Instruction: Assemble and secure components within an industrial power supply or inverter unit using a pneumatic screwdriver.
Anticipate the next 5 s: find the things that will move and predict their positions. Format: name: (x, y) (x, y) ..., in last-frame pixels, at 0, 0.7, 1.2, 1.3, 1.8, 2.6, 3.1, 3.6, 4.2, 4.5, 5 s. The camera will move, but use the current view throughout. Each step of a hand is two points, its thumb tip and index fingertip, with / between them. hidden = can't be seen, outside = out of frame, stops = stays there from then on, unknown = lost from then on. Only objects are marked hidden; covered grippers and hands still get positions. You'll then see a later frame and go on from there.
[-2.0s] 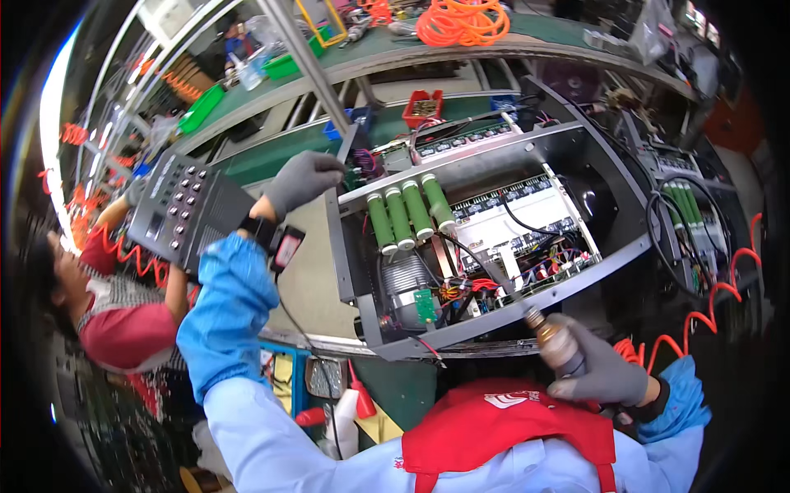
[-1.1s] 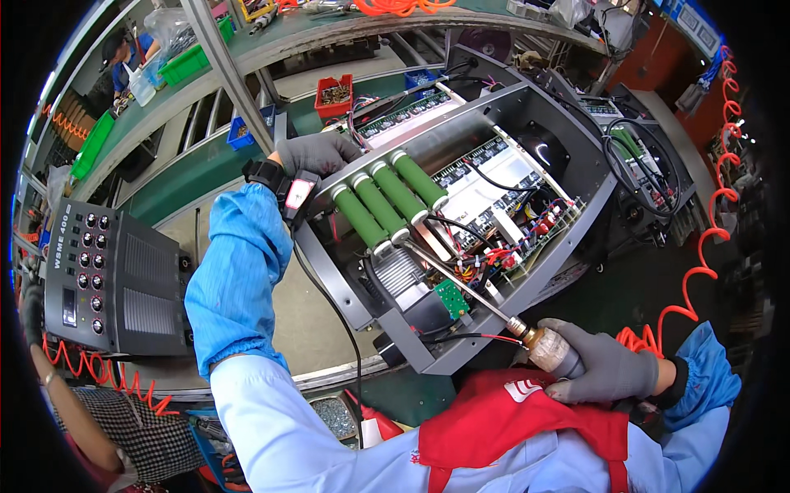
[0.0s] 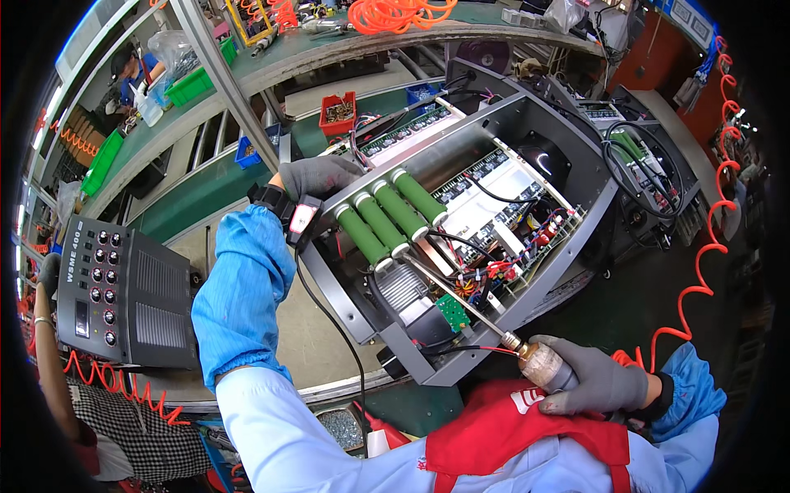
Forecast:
left hand: (364, 187)/(374, 184) (384, 151)/(397, 172) (346, 210)/(367, 187) (346, 186)/(374, 182) (365, 221)/(374, 198) (359, 202)/(366, 197) stops
right hand: (541, 409)/(535, 341) (535, 415)/(531, 346) (534, 415)/(527, 350) (534, 415)/(527, 349) (533, 416)/(526, 352) (531, 416)/(524, 353) (528, 413)/(520, 358) (530, 414)/(522, 356) (528, 417)/(521, 360) (525, 418)/(522, 361) unknown

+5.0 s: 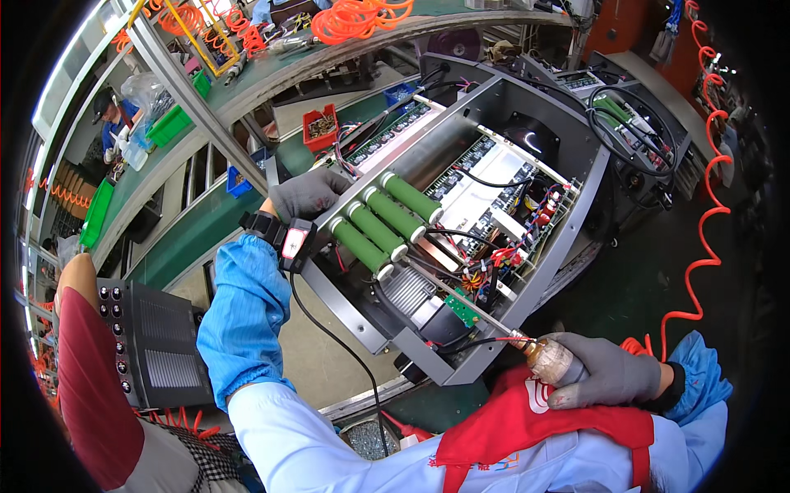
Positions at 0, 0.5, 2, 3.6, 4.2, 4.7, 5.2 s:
left hand: (352, 210)/(358, 204) (352, 210)/(361, 202) (355, 207)/(363, 198) (338, 207)/(347, 198) (338, 220)/(344, 211) stops

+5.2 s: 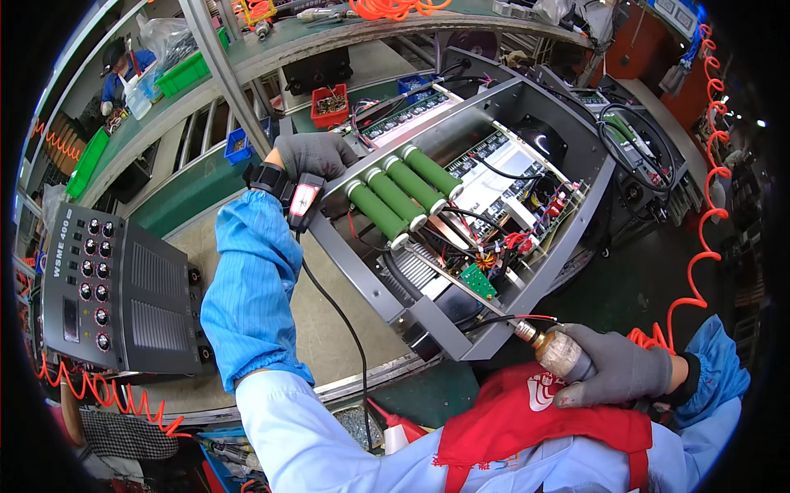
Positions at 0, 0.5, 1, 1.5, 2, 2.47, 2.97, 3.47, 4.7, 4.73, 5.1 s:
left hand: (346, 186)/(355, 181) (348, 188)/(355, 181) (353, 187)/(362, 179) (356, 189)/(364, 181) (360, 174)/(358, 170) (359, 180)/(365, 171) (346, 195)/(351, 189) (352, 192)/(358, 187) stops

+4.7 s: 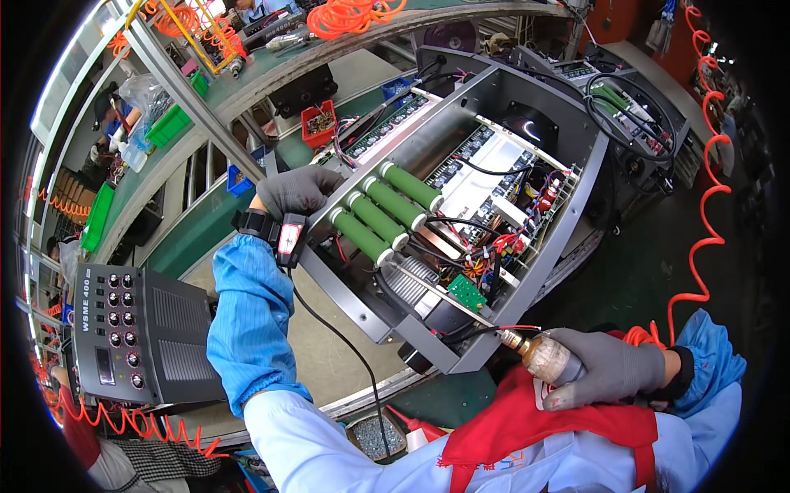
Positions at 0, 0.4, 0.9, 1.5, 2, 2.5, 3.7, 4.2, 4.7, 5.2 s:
pneumatic screwdriver: (547, 357) (546, 357) (545, 357) (548, 355) (630, 272) (616, 160) hidden hidden hidden hidden
red plastic stool: hidden hidden hidden hidden hidden hidden hidden (601, 416) (606, 376) (605, 432)
left hand: (341, 216)/(354, 202) (340, 216)/(353, 203) (339, 217)/(352, 204) (342, 213)/(353, 202) (396, 188)/(380, 181) (390, 222)/(366, 216) (545, 455)/(545, 457) (623, 427)/(622, 422) (633, 330)/(632, 326) (632, 487)/(629, 486)
right hand: (548, 405)/(534, 355) (549, 407)/(535, 354) (548, 405)/(535, 349) (552, 408)/(543, 345) (639, 324)/(617, 273) (639, 183)/(601, 166) (588, 171)/(556, 143) outside outside outside

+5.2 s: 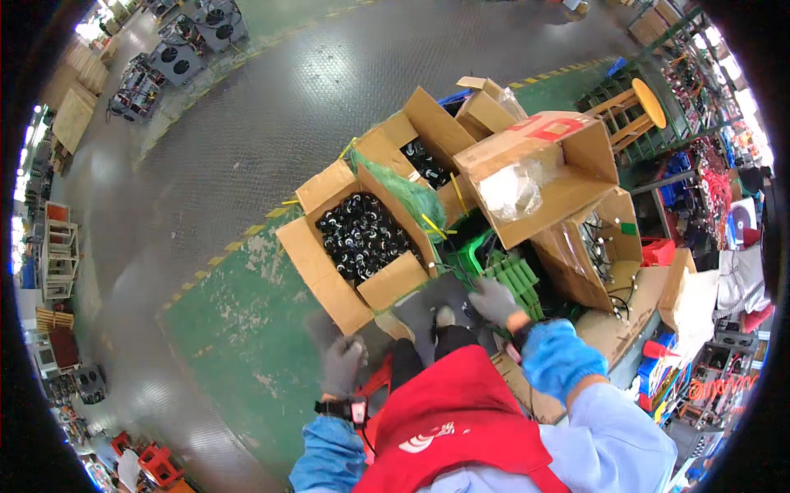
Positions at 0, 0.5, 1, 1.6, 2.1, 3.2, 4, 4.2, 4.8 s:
pair of black caster wheels: hidden hidden hidden (368, 225) (360, 251) (475, 310) (602, 432) (607, 434) (609, 433)
pair of black caster wheels: hidden hidden hidden hidden (432, 155) (560, 377) (599, 459) (606, 458) (606, 459)
left hand: (358, 347)/(362, 345) (368, 396)/(371, 408) (371, 289)/(369, 291) (385, 234)/(371, 229) (367, 260)/(357, 250) (455, 324)/(466, 297) (588, 419)/(594, 418) (604, 410)/(610, 405) (638, 378)/(645, 371)
right hand: (473, 294)/(479, 289) (444, 189)/(446, 182) (452, 189)/(451, 182) (447, 184)/(450, 181) (439, 165)/(435, 151) (535, 372)/(543, 349) (585, 450)/(591, 443) (593, 446)/(599, 439) (564, 473)/(566, 466)

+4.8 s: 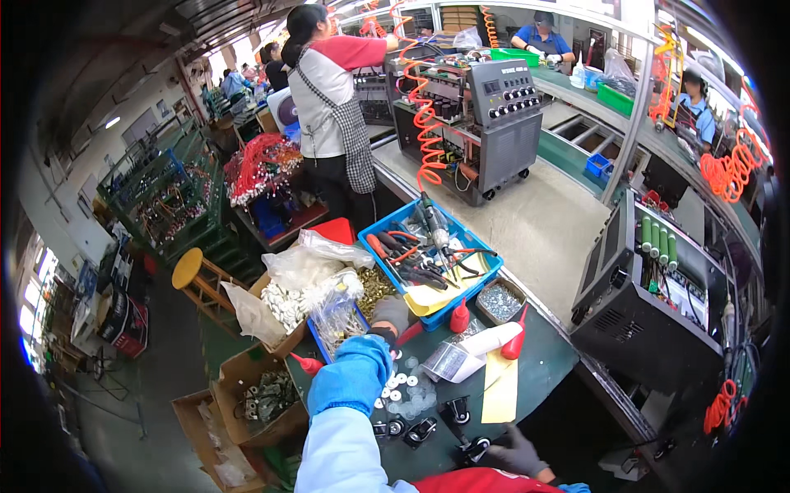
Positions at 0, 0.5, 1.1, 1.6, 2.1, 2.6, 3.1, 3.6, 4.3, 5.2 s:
pneumatic screwdriver: (728, 314) (728, 314) (728, 314) (728, 314) (720, 311) (745, 326) (584, 487) outside outside (644, 451)
handful of brass screws: hidden hidden (360, 304) (396, 341) (454, 394) (529, 428) (504, 409) (512, 427) (540, 443) (583, 434)
left hand: (400, 317)/(395, 302) (405, 310)/(397, 296) (375, 299)/(376, 295) (509, 331)/(519, 330) (463, 375)/(478, 367) (526, 409)/(539, 408) (515, 389)/(519, 390) (524, 408)/(527, 413) (550, 422)/(551, 426) (600, 420)/(601, 409)
right hand: (490, 447)/(501, 420) (475, 424)/(485, 407) (570, 485)/(576, 477) (660, 447)/(667, 436) (717, 326)/(726, 319) (739, 344)/(733, 335) outside/(577, 480) outside/(569, 492) outside/(597, 485) (647, 468)/(627, 460)

